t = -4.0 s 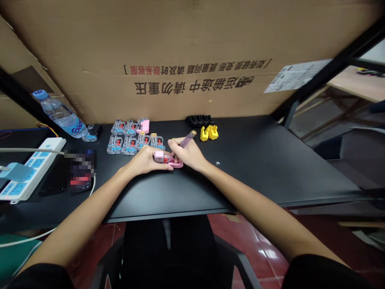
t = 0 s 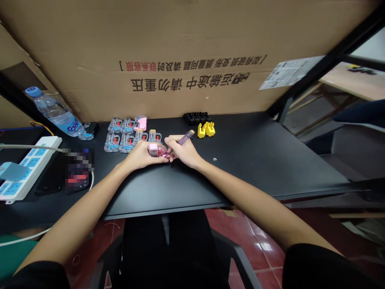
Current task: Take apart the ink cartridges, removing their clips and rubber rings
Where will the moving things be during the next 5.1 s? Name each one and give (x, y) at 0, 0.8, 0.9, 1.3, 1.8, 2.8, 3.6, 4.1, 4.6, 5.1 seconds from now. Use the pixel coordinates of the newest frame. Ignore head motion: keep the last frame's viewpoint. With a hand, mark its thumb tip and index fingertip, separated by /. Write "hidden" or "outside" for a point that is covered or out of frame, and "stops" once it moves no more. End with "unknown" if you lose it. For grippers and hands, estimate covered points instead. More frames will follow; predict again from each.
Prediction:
purple pry tool: (185, 138) (181, 147) (180, 152) (187, 144) (175, 149) (186, 134) (180, 139) (176, 139) (178, 141) (181, 138)
clear ink cartridge with pink cap: (156, 150) (156, 150) (156, 150) (156, 150) (154, 147) (154, 146) (156, 133) (158, 139) (159, 139) (153, 136)
pink cartridge clip: (169, 157) (166, 156) (167, 156) (169, 154) (166, 151) (169, 152) (167, 143) (168, 145) (167, 144) (168, 140)
left hand: (169, 160)/(168, 153) (168, 159)/(164, 156) (167, 158)/(161, 157) (168, 160)/(165, 153) (165, 154)/(162, 151) (166, 156)/(158, 149) (159, 140)/(155, 136) (156, 145)/(158, 140) (156, 143)/(158, 137) (154, 140)/(152, 132)
right hand: (162, 139)/(170, 150) (162, 142)/(172, 155) (161, 146)/(174, 156) (169, 137)/(175, 153) (168, 153)/(167, 151) (175, 137)/(179, 141) (165, 143)/(166, 143) (168, 143)/(163, 136) (170, 143)/(174, 151) (169, 135)/(177, 148)

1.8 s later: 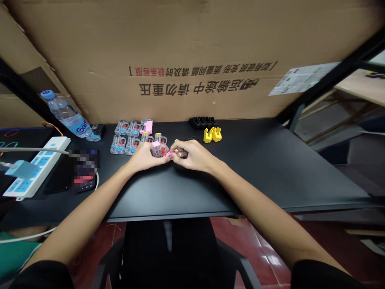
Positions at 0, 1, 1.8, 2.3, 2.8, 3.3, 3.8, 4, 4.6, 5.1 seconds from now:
purple pry tool: (181, 153) (192, 138) (187, 143) (182, 143) (184, 145) (187, 142) (210, 126) (211, 126) (215, 122) (186, 147)
clear ink cartridge with pink cap: (159, 150) (159, 149) (162, 136) (163, 143) (164, 142) (158, 139) (169, 153) (165, 153) (174, 160) (172, 160)
pink cartridge clip: (171, 155) (174, 155) (173, 146) (173, 149) (173, 147) (174, 144) (201, 134) (205, 135) (209, 136) (209, 136)
left hand: (170, 158)/(167, 154) (172, 160)/(164, 153) (165, 143)/(161, 139) (162, 148)/(163, 143) (162, 147)/(164, 140) (160, 144)/(159, 135) (169, 159)/(173, 139) (168, 158)/(170, 139) (171, 159)/(170, 151) (156, 142)/(159, 140)
right hand: (174, 156)/(173, 155) (181, 141)/(185, 145) (171, 147)/(172, 147) (174, 147)/(169, 140) (176, 147)/(180, 156) (176, 139)/(183, 152) (205, 130)/(208, 137) (207, 132)/(212, 136) (212, 126)/(212, 127) (176, 153)/(177, 154)

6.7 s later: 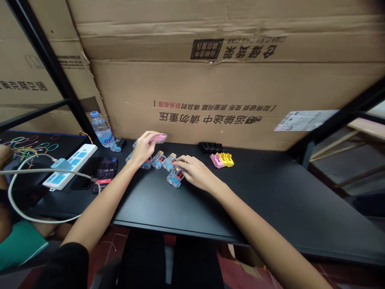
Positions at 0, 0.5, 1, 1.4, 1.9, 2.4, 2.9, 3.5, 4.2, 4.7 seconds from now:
purple pry tool: hidden (163, 160) (169, 181) (173, 161) (192, 161) (190, 166) (189, 169) (199, 161) (199, 161) (199, 166)
clear ink cartridge with pink cap: (176, 177) (174, 178) (166, 172) (158, 157) stops
clear ink cartridge with pink cap: (160, 138) (151, 133) (154, 135) (156, 143) (179, 164) (175, 163) (170, 166) stops
pink cartridge clip: (156, 139) (147, 136) (150, 138) (155, 140) (178, 158) (180, 169) (181, 173) stops
clear ink cartridge with yellow cap: (170, 162) (170, 150) (172, 147) stops
clear ink cartridge with yellow cap: (158, 161) (158, 150) (160, 145) stops
left hand: (156, 137)/(161, 134) (149, 135)/(152, 131) (152, 137)/(156, 132) (156, 142)/(155, 132) (178, 161)/(177, 149) (177, 164)/(177, 162) (178, 177)/(174, 169) stops
right hand: (182, 168)/(170, 165) (168, 161)/(159, 155) (174, 179)/(161, 173) (172, 161)/(162, 155) (178, 163)/(178, 158) (178, 169)/(184, 170) (178, 177)/(184, 175) (184, 156)/(184, 166) (182, 159)/(184, 165) (182, 166)/(178, 170)

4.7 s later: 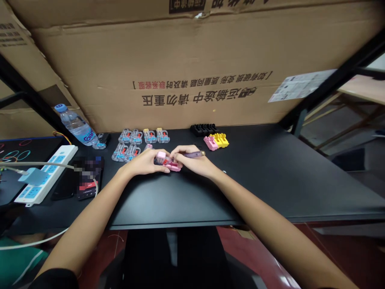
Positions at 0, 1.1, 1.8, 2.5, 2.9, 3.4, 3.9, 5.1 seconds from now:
purple pry tool: (192, 154) (197, 151) (192, 154) (201, 148) (193, 150) (187, 154) (197, 147) (179, 160)
clear ink cartridge with pink cap: (162, 159) (162, 159) (163, 158) (161, 154) (162, 153) (153, 144) (150, 144) (162, 150)
pink cartridge clip: (174, 167) (174, 167) (174, 165) (171, 151) (171, 149) (164, 140) (164, 152) (168, 168)
left hand: (170, 171)/(170, 161) (171, 171)/(171, 160) (171, 170)/(169, 162) (169, 157)/(168, 149) (169, 157)/(168, 146) (162, 148)/(158, 137) (158, 139)/(152, 136) (169, 153)/(160, 155)
right hand: (174, 157)/(170, 161) (178, 155)/(174, 156) (172, 156)/(170, 156) (182, 146)/(179, 147) (178, 148)/(177, 147) (171, 151)/(174, 159) (186, 139)/(183, 151) (168, 160)/(178, 169)

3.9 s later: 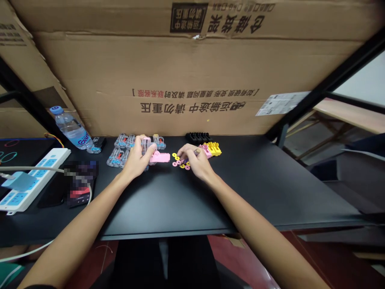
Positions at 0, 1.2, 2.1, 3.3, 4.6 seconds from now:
purple pry tool: (192, 154) (175, 167) (209, 142) (205, 142) (196, 165)
clear ink cartridge with pink cap: (147, 149) (158, 156) (160, 159) (159, 163) (158, 162)
pink cartridge clip: (161, 158) (164, 174) (199, 146) (199, 152) (199, 150)
left hand: (155, 145)/(149, 141) (166, 160)/(157, 161) (165, 161)/(165, 145) (164, 169)/(164, 156) (160, 169)/(163, 154)
right hand: (183, 146)/(179, 157) (164, 167)/(174, 176) (203, 143)/(206, 150) (196, 139)/(195, 142) (198, 160)/(195, 159)

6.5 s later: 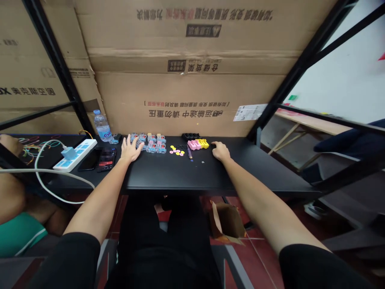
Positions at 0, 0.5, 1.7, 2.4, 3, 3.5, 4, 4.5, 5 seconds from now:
left hand: (142, 144)/(137, 138) (139, 143)/(125, 138) (147, 157)/(126, 151) (146, 154)/(125, 147) (144, 151)/(130, 145) stops
right hand: (215, 151)/(211, 144) (213, 149)/(210, 145) (192, 158)/(207, 150) unknown

